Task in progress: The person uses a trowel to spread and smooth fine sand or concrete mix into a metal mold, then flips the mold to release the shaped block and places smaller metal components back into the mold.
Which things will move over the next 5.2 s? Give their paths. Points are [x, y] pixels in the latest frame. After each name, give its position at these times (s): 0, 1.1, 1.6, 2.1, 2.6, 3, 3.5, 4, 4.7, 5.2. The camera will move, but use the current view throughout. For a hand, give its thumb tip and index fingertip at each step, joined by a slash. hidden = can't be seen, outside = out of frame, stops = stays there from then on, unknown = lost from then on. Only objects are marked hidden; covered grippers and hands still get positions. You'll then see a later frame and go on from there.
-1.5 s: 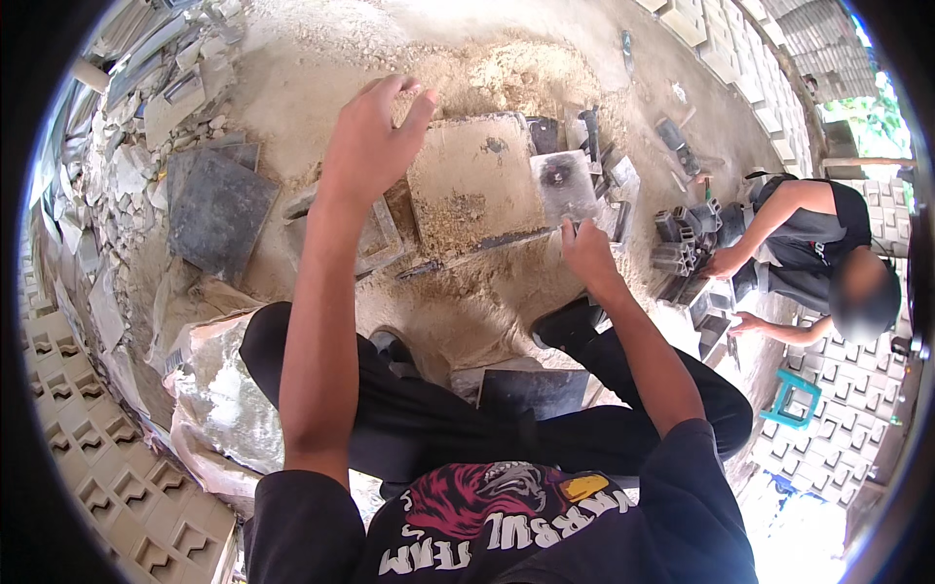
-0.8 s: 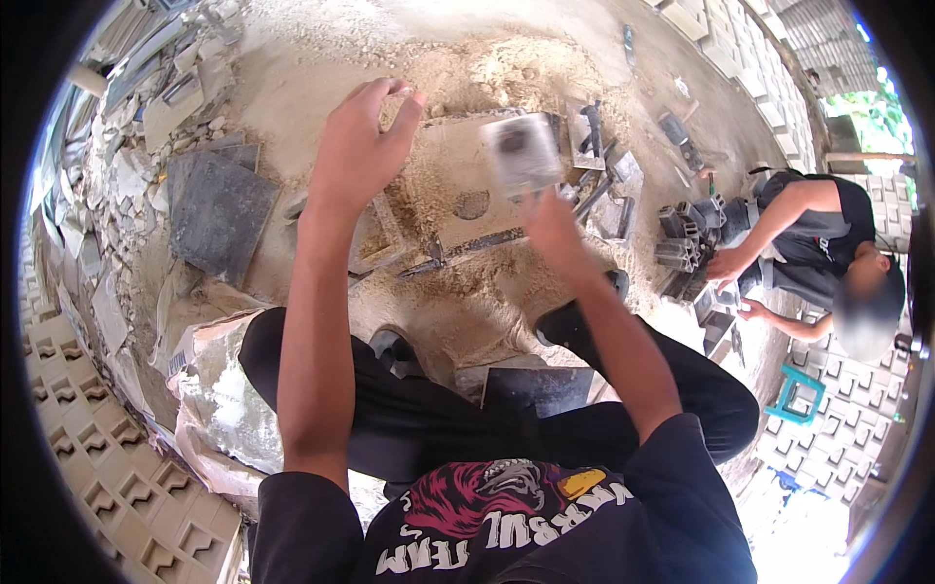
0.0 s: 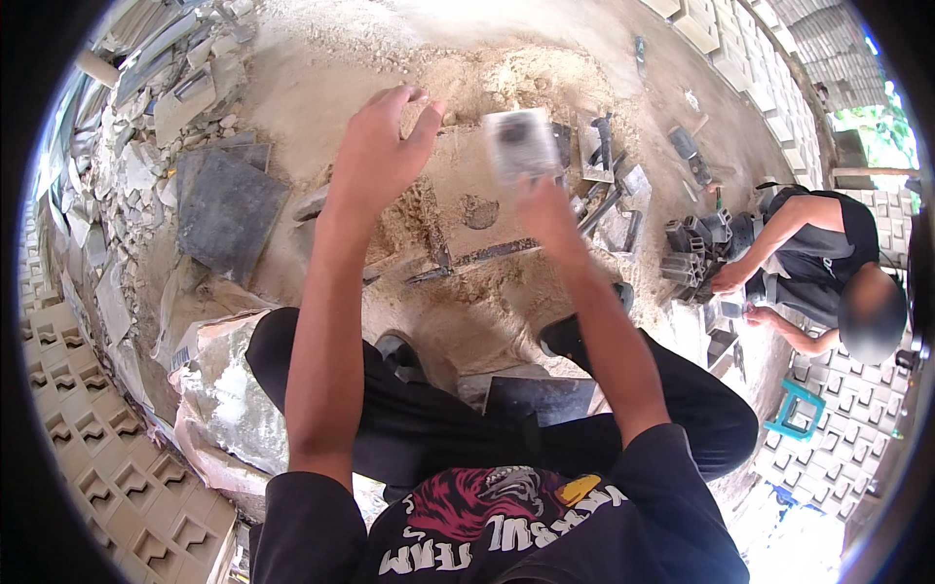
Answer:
rectangular metal trowel: [522, 149] [578, 165] [534, 178] [471, 201] [614, 177] [624, 209] [564, 173] [480, 220] [554, 151] [584, 125]
left hand: [441, 105]/[416, 94] [455, 185]/[415, 165] [443, 178]/[422, 157] [419, 177]/[402, 160] [546, 232]/[533, 190] [559, 220]/[562, 180] [431, 172]/[410, 148] [455, 181]/[423, 155] [483, 194]/[446, 162] [459, 172]/[431, 144]
right hand: [522, 179]/[527, 202] [573, 204]/[591, 209] [532, 205]/[542, 223] [487, 248]/[503, 248] [626, 221]/[646, 223] [639, 248]/[655, 252] [574, 208]/[590, 214] [479, 263]/[496, 270] [561, 208]/[577, 204] [583, 146]/[594, 162]

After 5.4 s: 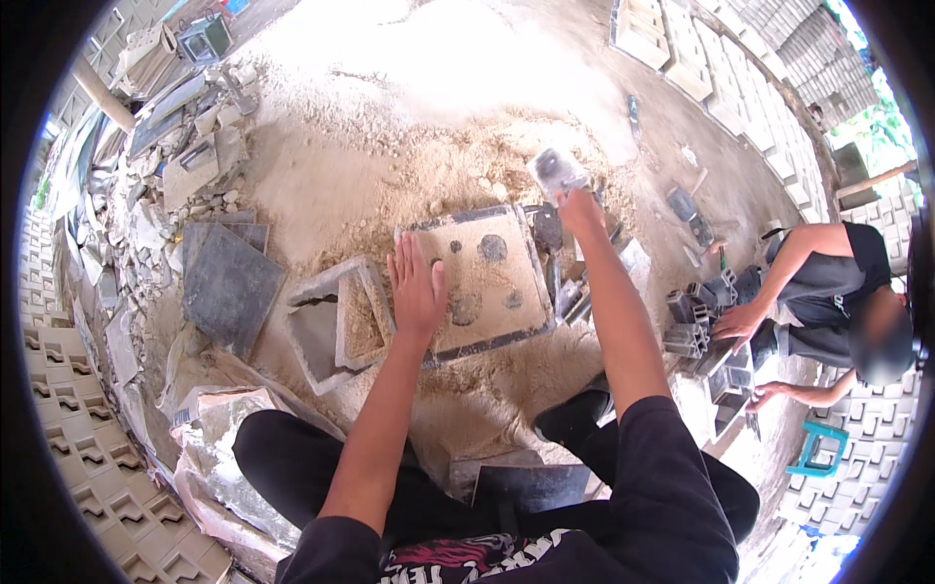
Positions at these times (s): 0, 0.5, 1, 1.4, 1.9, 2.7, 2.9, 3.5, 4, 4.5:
rectangular metal trowel: [558, 174] [568, 164] [522, 229] [564, 214] [583, 182] [564, 188] [568, 192] [554, 204] [467, 229] [454, 320]
right hand: [558, 193]/[571, 204] [565, 178]/[578, 197] [544, 259]/[561, 275] [577, 239]/[574, 268] [576, 204]/[582, 224] [582, 212]/[591, 228] [583, 214]/[593, 229] [567, 229]/[581, 243] [489, 239]/[508, 259] [486, 336]/[510, 328]

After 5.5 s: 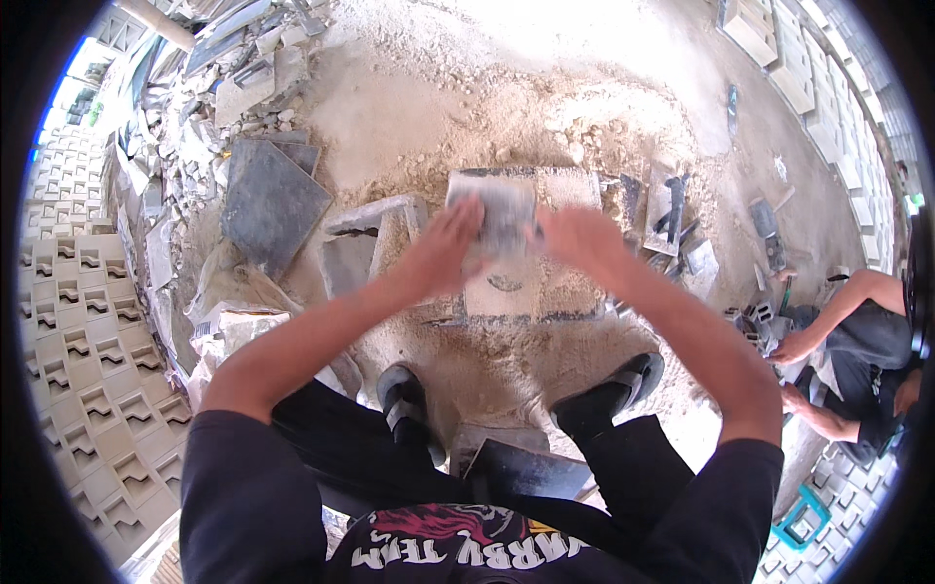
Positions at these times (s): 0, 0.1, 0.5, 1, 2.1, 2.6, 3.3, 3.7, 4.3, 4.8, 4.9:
rectangular metal trowel: [495, 215] [490, 186] [557, 258] [568, 294] [480, 301] [488, 157] [607, 203] [536, 182] [643, 232] [484, 198] [553, 200]
left hand: [487, 266]/[476, 211] [485, 225]/[473, 172] [555, 292]/[546, 232] [558, 339]/[560, 278] [469, 357]/[468, 289] [483, 134]/[459, 102] [602, 245]/[608, 208] [537, 241]/[541, 192] [628, 262]/[641, 228] [473, 247]/[486, 212] [530, 237]/[546, 207]
right hand: [529, 232]/[554, 235] [525, 194]/[556, 204] [596, 265]/[623, 271] [605, 314]/[630, 311] [514, 323]/[534, 323] [499, 197]/[505, 202] [604, 250]/[607, 255] [544, 234]/[546, 224] [630, 261]/[628, 263] [483, 247]/[485, 250] [541, 247]/[541, 248]

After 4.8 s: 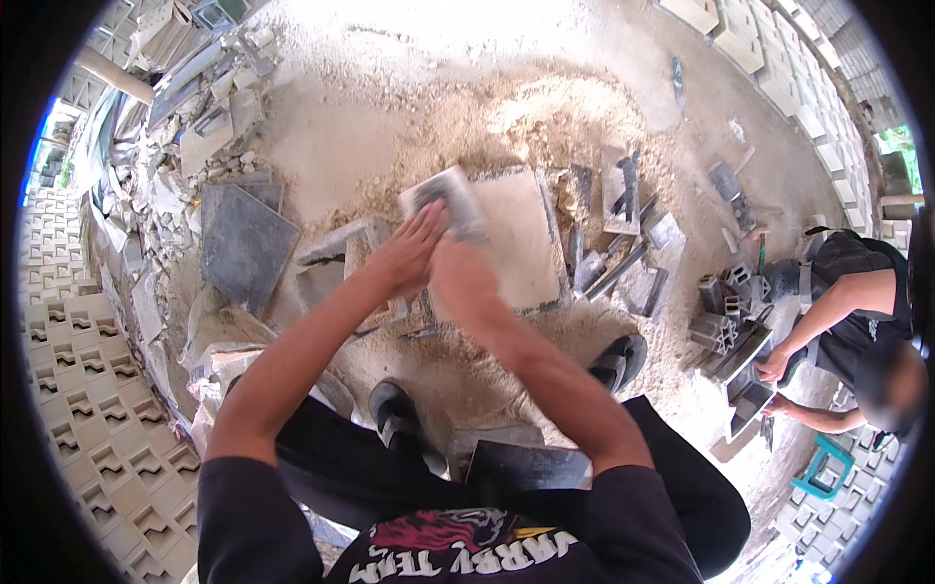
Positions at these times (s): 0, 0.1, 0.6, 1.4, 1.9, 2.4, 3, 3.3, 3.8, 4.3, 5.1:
rectangular metal trowel: [444, 207] [511, 199] [457, 166] [670, 258] [671, 254] [650, 278] [627, 278] [608, 243] [582, 271] [507, 305] [451, 114]
left hand: [442, 256]/[450, 221] [495, 238]/[507, 207] [455, 200]/[459, 165] [598, 233]/[591, 197] [555, 342]/[574, 297] [478, 342]/[505, 310] [452, 344]/[468, 303] [431, 329]/[424, 278] [435, 161]/[402, 139] [447, 221]/[438, 182] [354, 225]/[339, 198]
right hand: [449, 254]/[453, 257] [505, 246]/[506, 247] [475, 225]/[477, 229] [690, 291]/[681, 275] [687, 291]/[679, 278] [669, 310]/[661, 297] [651, 311]/[650, 296] [632, 281]/[647, 281] [615, 305]/[629, 307] [561, 331]/[569, 325] [487, 141]/[502, 146]

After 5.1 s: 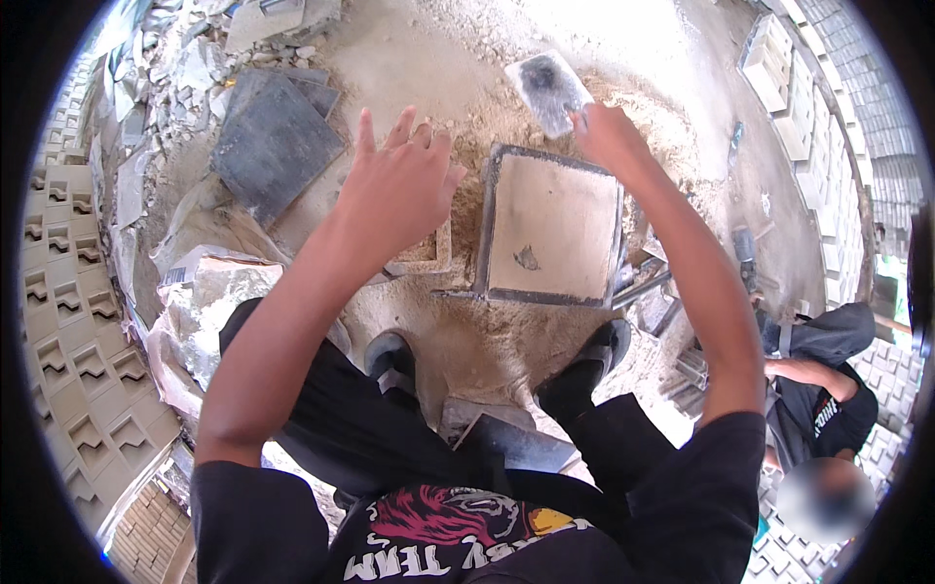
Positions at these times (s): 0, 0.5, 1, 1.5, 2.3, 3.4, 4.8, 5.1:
rectangular metal trowel: [551, 93] [514, 189] [486, 288] [507, 282] [595, 270] [577, 153] [508, 223] [500, 299]
left hand: [455, 166]/[437, 131] [497, 217]/[503, 180] [463, 321]/[467, 277] [487, 318]/[503, 270] [576, 303]/[594, 260] [571, 187]/[566, 144] [503, 271]/[493, 213] [501, 352]/[484, 299]
right hand: [577, 132]/[585, 142] [542, 224]/[554, 230] [515, 331]/[521, 328] [532, 322]/[536, 323] [601, 307]/[605, 315] [602, 179]/[610, 187] [544, 253]/[548, 256] [544, 328]/[543, 326]

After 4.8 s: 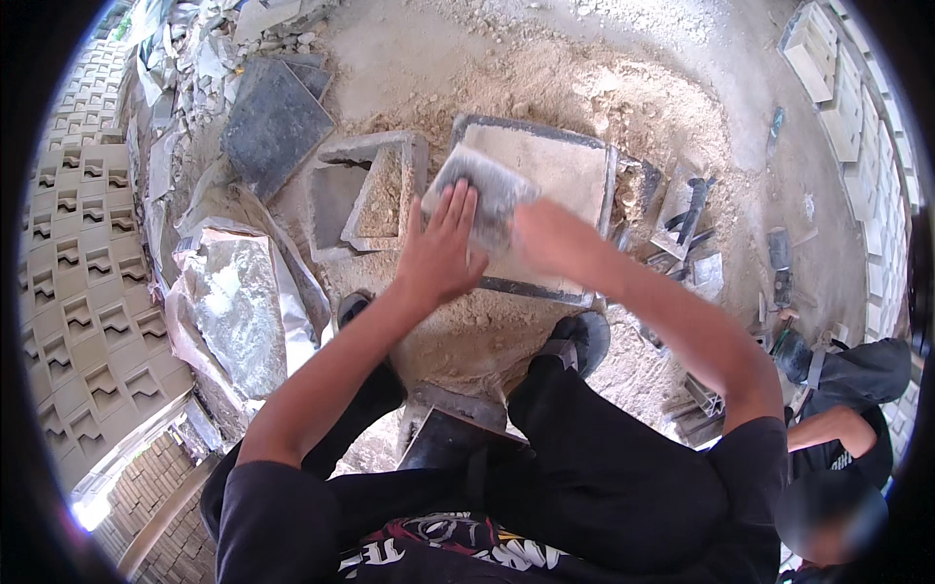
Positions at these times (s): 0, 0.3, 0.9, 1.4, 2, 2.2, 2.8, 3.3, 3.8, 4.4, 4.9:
rectangular metal trowel: [482, 199] [466, 283] [467, 238] [693, 113] [654, 118] [636, 105] [496, 235] [537, 199] [479, 228] [486, 259] [502, 121]
left hand: [477, 252]/[466, 188] [469, 340]/[452, 280] [463, 294]/[455, 230] [578, 153]/[581, 100] [525, 144]/[510, 99] [452, 156]/[441, 121] [408, 221]/[427, 195] [449, 227]/[420, 184] [484, 265]/[474, 218] [493, 304]/[486, 253] [514, 155]/[505, 111]
right hand: [520, 235]/[529, 239] [512, 320]/[514, 317] [502, 278]/[507, 275] [694, 146]/[694, 158] [664, 140]/[669, 158] [657, 143]/[662, 164] [547, 269]/[559, 264] [582, 241]/[598, 249] [520, 263]/[526, 260] [526, 296]/[532, 293] [546, 155]/[549, 159]

